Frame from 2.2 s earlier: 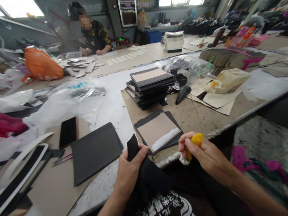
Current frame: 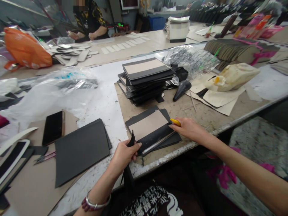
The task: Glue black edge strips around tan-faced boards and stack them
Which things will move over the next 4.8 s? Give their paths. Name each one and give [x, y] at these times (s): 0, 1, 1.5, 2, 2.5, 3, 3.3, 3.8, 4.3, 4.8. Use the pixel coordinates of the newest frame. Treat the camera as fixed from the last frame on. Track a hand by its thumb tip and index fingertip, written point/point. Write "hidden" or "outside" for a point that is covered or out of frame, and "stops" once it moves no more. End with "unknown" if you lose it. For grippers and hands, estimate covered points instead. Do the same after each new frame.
bunch of black edge strips: [130, 147] [135, 147] [135, 145] [135, 145] [135, 145] stops

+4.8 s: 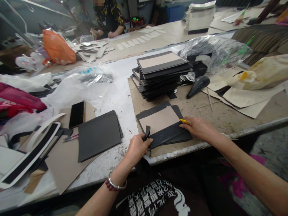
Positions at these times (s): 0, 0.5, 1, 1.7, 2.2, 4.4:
yellow-handled glue brush: [185, 122] [187, 122] [164, 132] [185, 125] [202, 121] [152, 53]
bunch of black edge strips: [146, 136] [145, 137] [146, 136] [148, 136] [144, 137] [137, 122]
single black edge strip: [166, 133] [166, 135] [160, 138] [167, 135] [166, 137] [153, 67]
tan-faced black board: [160, 122] [160, 122] [160, 122] [160, 122] [162, 122] [149, 60]
left hand: [151, 139]/[148, 143] [151, 140]/[148, 143] [150, 139]/[149, 142] [150, 140]/[150, 140] [146, 140]/[146, 142] [142, 118]/[143, 125]
right hand: [181, 124]/[184, 125] [185, 123]/[188, 124] [168, 130]/[166, 131] [186, 124]/[184, 127] [185, 121]/[188, 126] [156, 41]/[156, 47]

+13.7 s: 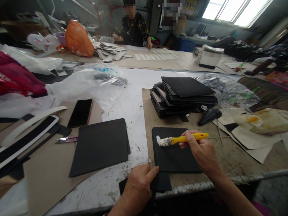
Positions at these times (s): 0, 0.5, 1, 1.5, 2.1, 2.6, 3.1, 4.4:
yellow-handled glue brush: [182, 139] [190, 165] [211, 168] [238, 154] [223, 139] [230, 163] [223, 170] [237, 161]
left hand: [146, 179]/[158, 168] [148, 181]/[160, 173] [149, 179]/[159, 174] [147, 179]/[159, 173] [147, 178]/[158, 172] [150, 178]/[160, 174] stops
right hand: [185, 131]/[182, 135] [193, 157]/[189, 161] [218, 161]/[213, 163] [246, 148]/[238, 151] [228, 132]/[223, 137] [235, 156]/[230, 164] [232, 163]/[224, 165] [245, 156]/[239, 159]

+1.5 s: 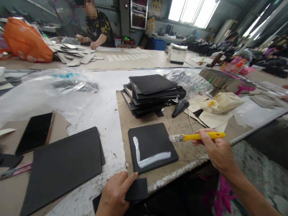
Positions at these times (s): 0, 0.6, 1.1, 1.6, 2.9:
yellow-handled glue brush: [196, 137] [185, 127] [192, 147] [184, 155] [197, 143]
right hand: [200, 131]/[197, 134] [187, 120]/[185, 125] [193, 140]/[192, 147] [189, 147]/[186, 150] [200, 137]/[198, 140]

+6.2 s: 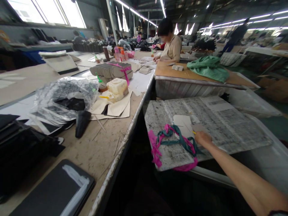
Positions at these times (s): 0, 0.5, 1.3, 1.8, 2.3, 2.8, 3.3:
yellow-handled glue brush: [195, 133] [178, 144] outside hidden outside [66, 184] [64, 179]
tan cardboard sheet: [183, 126] [147, 137] hidden hidden outside outside [41, 215]
right hand: [193, 135]/[195, 133] [161, 138]/[168, 141] unknown

